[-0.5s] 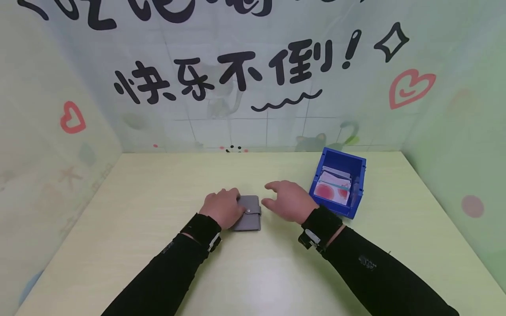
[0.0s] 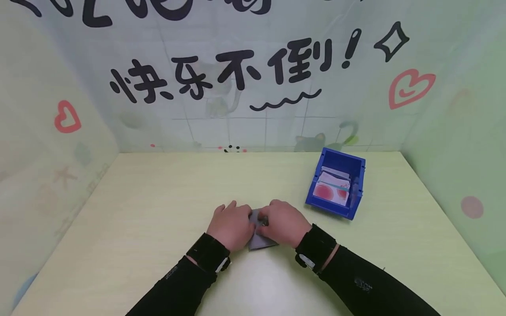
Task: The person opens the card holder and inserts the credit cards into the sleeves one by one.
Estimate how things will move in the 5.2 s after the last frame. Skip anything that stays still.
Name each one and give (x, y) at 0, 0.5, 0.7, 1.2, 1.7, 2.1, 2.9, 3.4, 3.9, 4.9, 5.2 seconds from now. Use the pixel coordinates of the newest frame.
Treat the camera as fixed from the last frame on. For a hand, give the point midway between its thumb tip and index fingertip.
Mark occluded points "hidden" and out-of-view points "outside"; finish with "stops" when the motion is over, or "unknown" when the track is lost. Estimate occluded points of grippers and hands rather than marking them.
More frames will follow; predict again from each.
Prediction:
gray card holder: (260, 231) (262, 233) (264, 231) (262, 231) (263, 231) (263, 232) (263, 231) (263, 232) (265, 230) (274, 229) (271, 227)
left hand: (249, 217) (255, 224) stops
right hand: (255, 224) (261, 226) (263, 226) (263, 227) (263, 226) (267, 226) (267, 226) (267, 226) (271, 226) stops

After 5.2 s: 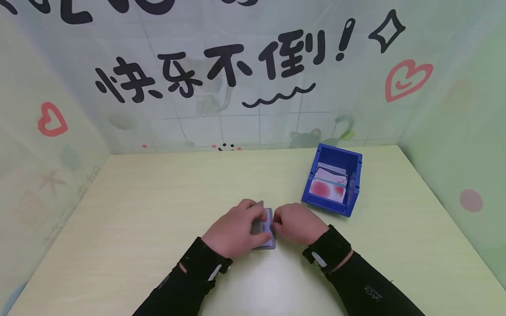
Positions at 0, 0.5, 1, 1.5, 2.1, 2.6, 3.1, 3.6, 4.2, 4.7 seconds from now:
gray card holder: (264, 228) (255, 225) (254, 224) (255, 224) (255, 224) (255, 224) (255, 224) (256, 225) (260, 229) (260, 229)
white card with red circles: (327, 191) (327, 191) (327, 191) (327, 191) (327, 191) (315, 187) (315, 187) (322, 180) (280, 195) (253, 207)
left hand: (262, 227) (235, 211) (233, 216) (234, 218) (237, 216) (239, 215) (239, 214) (243, 211) (253, 202) (244, 194)
right hand: (270, 225) (271, 226) (273, 225) (275, 216) (317, 183) (315, 185) (317, 180) (323, 177) (283, 183) (264, 201)

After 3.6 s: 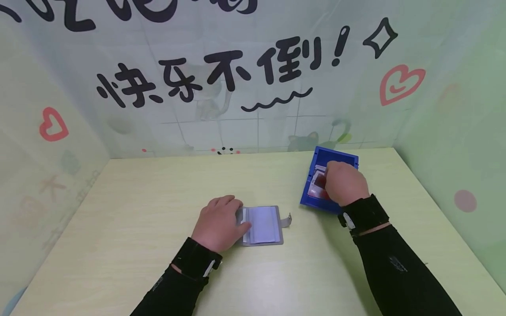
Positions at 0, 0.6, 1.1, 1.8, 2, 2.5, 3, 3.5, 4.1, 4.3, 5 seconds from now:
white card with red circles: (320, 181) (280, 194) (253, 207) (243, 223) (243, 223) (246, 224) (252, 224) (257, 224) (260, 225) (261, 225) (255, 219)
left hand: (243, 213) (253, 204) (244, 197) (238, 210) (238, 210) (240, 211) (243, 215) (246, 215) (251, 223) (252, 222) (257, 217)
right hand: (321, 179) (282, 185) (263, 204) (266, 227) (267, 228) (267, 228) (268, 226) (268, 221) (267, 220) (267, 218) (260, 211)

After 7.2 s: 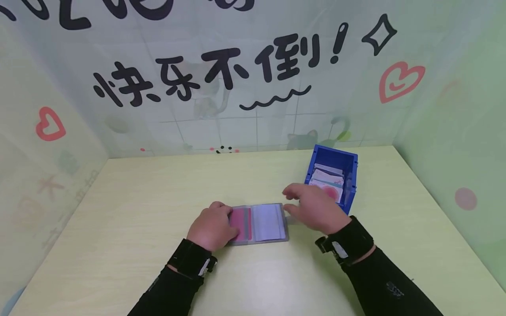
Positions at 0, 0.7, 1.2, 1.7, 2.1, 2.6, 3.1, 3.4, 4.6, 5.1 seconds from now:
white card with red circles: (327, 191) (327, 191) (312, 188) (312, 187) (316, 183) (321, 173) (276, 203) (266, 218) (262, 224) (259, 224)
right hand: (280, 201) (313, 187) (316, 184) (317, 181) (317, 180) (322, 168) (276, 192) (265, 205) (261, 215) (260, 216)

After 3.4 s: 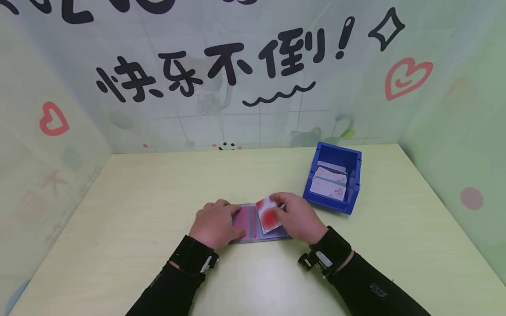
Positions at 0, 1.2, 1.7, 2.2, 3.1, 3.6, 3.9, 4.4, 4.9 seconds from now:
white card with red circles: (269, 215) (264, 221) (261, 221) (255, 221) (246, 223) stops
pale pink floral card: (328, 189) (328, 189) (328, 189) (328, 189) (328, 189) (328, 189) (328, 189) (328, 189) (313, 184)
right hand: (267, 202) (263, 212) (262, 213) (259, 215) (252, 222) (254, 216) (286, 188) (312, 181) (317, 185)

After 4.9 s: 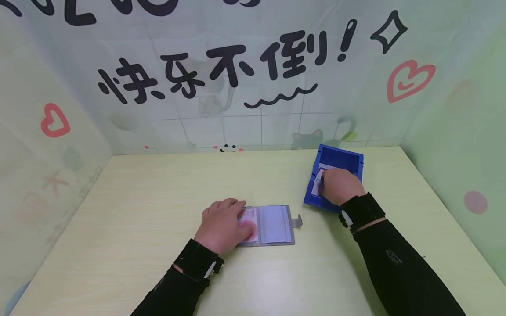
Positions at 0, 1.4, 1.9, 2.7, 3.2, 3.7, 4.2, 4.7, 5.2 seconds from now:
pale pink floral card: (317, 188) (318, 187) (318, 186) (328, 180) (335, 169) (290, 199) (273, 206) (267, 204) (260, 211)
left hand: (246, 213) (246, 213) (246, 213) (248, 212) (250, 211) (256, 204) (256, 201) (252, 198) (245, 202)
right hand: (319, 188) (320, 185) (320, 182) (326, 178) (324, 166) (283, 187) (270, 197) (268, 200) (272, 213)

